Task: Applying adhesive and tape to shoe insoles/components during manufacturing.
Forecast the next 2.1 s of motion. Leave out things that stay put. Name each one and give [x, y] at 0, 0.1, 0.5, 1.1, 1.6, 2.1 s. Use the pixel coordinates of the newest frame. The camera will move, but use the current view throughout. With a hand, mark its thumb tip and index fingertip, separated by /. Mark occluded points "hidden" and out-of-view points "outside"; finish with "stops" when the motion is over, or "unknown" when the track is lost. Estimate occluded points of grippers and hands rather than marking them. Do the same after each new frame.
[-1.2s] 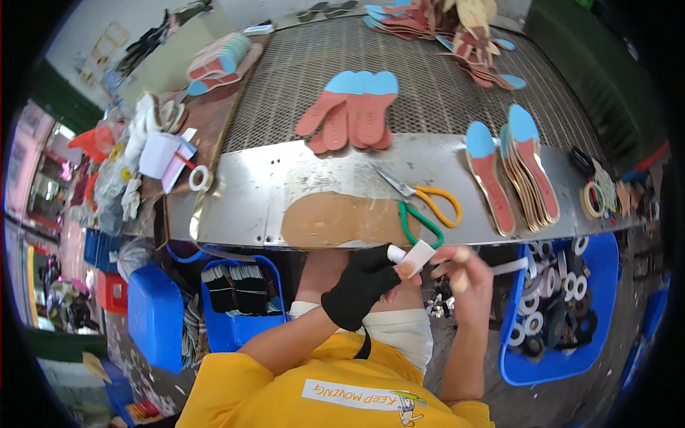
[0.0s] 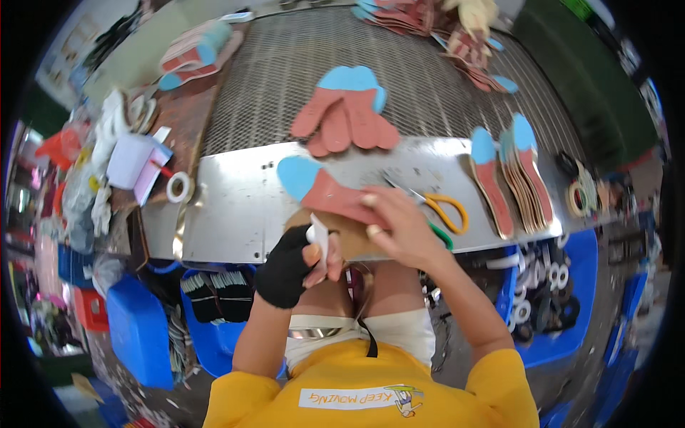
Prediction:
red insole with blue toe: [334, 195] [335, 201] [346, 204] [346, 204] [346, 204] [326, 198]
small rolled white paper piece: [318, 235] [340, 274] [335, 258] [328, 237] [337, 192] [261, 155]
gold tape strip with white backing: [340, 330] [340, 330] [365, 307] [374, 310] [391, 323] [381, 318]
left hand: [318, 246]/[331, 254] [332, 285]/[343, 292] [384, 301]/[388, 310] [339, 260]/[339, 246] [327, 221]/[349, 184] [282, 180]/[274, 160]
right hand: [375, 224]/[372, 197] [368, 245]/[368, 222] [405, 310]/[391, 301] [412, 334]/[402, 338] [440, 336]/[435, 333] [381, 227]/[380, 222]

